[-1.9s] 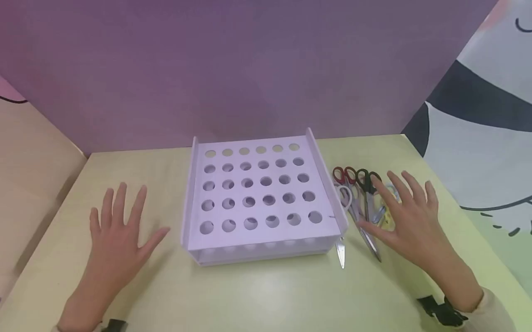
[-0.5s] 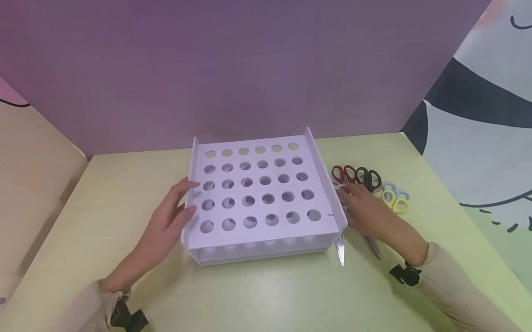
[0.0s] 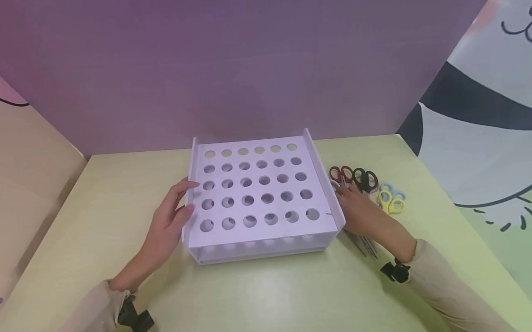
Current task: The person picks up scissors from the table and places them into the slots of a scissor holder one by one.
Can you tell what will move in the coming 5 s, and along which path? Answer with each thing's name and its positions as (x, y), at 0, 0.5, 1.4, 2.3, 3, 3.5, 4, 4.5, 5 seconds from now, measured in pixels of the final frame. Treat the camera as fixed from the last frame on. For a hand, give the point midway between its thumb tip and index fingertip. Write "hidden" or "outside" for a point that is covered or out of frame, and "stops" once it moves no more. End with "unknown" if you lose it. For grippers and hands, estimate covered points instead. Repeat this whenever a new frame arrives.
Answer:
white kitchen scissors: (346, 221) (351, 226) (344, 223) (352, 228) (357, 206) (365, 196) (374, 190) (378, 178) (387, 159)
right hand: (337, 203) (334, 196) (340, 192) (330, 195) (350, 169) (360, 161) (380, 150) (397, 137) (424, 109)

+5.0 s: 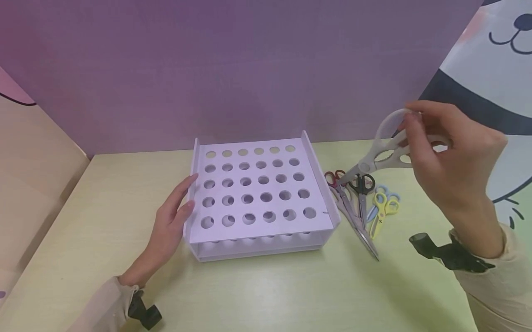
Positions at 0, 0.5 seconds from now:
white kitchen scissors: (378, 158) (356, 164)
right hand: (414, 112) (387, 112)

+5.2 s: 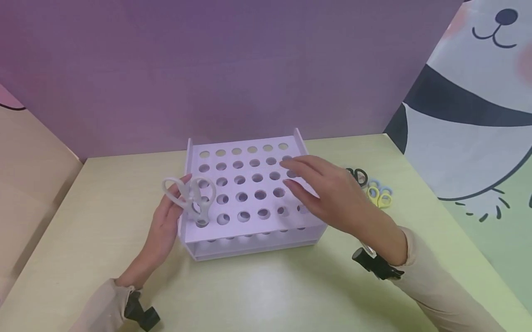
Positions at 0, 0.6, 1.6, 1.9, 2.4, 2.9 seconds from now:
right hand: (294, 176) (340, 154) (332, 174) (331, 175) (330, 175) (334, 172)

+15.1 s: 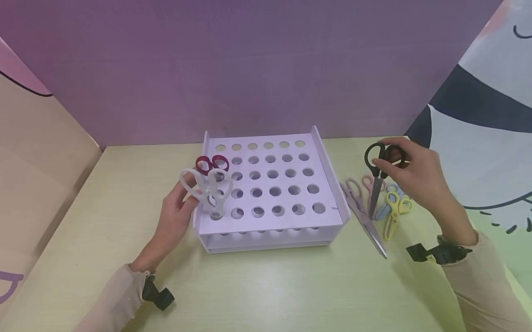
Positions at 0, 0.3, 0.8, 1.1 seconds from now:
black-handled scissors: (379, 178) (379, 171) (375, 159) (373, 150)
right hand: (383, 156) (385, 148) (387, 133) (386, 121)

